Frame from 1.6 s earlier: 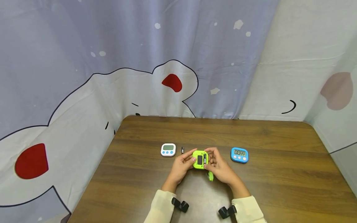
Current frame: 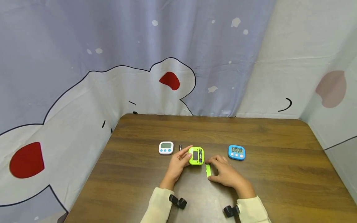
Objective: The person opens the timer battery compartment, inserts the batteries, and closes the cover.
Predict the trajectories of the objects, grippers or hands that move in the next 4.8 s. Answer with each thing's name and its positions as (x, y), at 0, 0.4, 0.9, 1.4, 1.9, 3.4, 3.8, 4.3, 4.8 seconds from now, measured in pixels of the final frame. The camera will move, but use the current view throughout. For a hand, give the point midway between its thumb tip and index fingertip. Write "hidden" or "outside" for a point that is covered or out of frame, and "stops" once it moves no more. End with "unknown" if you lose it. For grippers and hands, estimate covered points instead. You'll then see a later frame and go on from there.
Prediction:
green battery cover: (208, 170) (208, 170) (209, 169) (211, 163) (210, 157) (205, 158) stops
right hand: (205, 169) (205, 169) (206, 167) (208, 161) (208, 153) (204, 154) stops

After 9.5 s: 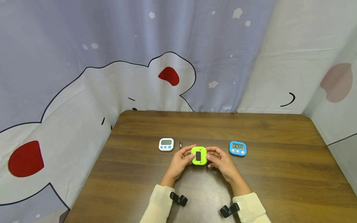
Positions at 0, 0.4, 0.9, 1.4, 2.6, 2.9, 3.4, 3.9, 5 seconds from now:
right hand: (204, 152) (204, 152) (203, 152) (203, 152) (203, 151) (203, 151) (202, 151) (201, 151) (197, 157)

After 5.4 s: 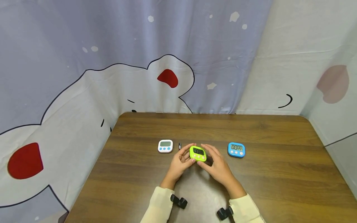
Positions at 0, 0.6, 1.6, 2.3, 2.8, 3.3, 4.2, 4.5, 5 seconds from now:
green timer: (198, 154) (202, 155) (202, 155) (203, 152) (204, 150) stops
left hand: (193, 151) (195, 153) (195, 153) (189, 155) (183, 158) (179, 160) (178, 162) stops
right hand: (197, 153) (198, 155) (198, 154) (200, 151) (201, 149) (200, 149) (181, 142) (174, 140) (166, 144)

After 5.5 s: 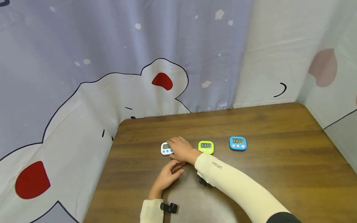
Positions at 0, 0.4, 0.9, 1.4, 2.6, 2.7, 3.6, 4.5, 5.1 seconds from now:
white timer: (167, 148) (166, 148) (175, 149) (187, 152) (201, 155) (201, 155) (198, 155) (202, 160) (203, 162)
white battery cover: hidden hidden hidden hidden (205, 154) (205, 154) (202, 154) (208, 159) (209, 160)
left hand: (182, 165) (182, 164) (181, 164) (180, 159) (193, 149) (194, 150) (192, 151) (196, 156) (198, 157)
right hand: (167, 147) (167, 147) (175, 149) (187, 153) (202, 156) stops

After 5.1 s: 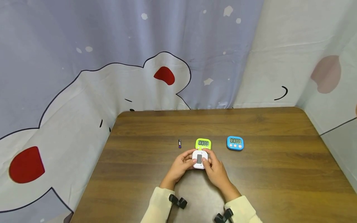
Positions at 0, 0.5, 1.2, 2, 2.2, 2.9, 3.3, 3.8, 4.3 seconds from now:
white battery cover: (205, 158) (205, 157) (206, 158) (206, 158) (206, 158) (206, 160) (204, 166) stops
left hand: (195, 155) (194, 154) (193, 153) (193, 153) (193, 152) (191, 151) (189, 150) (190, 152) (190, 153)
right hand: (200, 153) (200, 152) (203, 151) (205, 152) (205, 153) (205, 154) (202, 159) stops

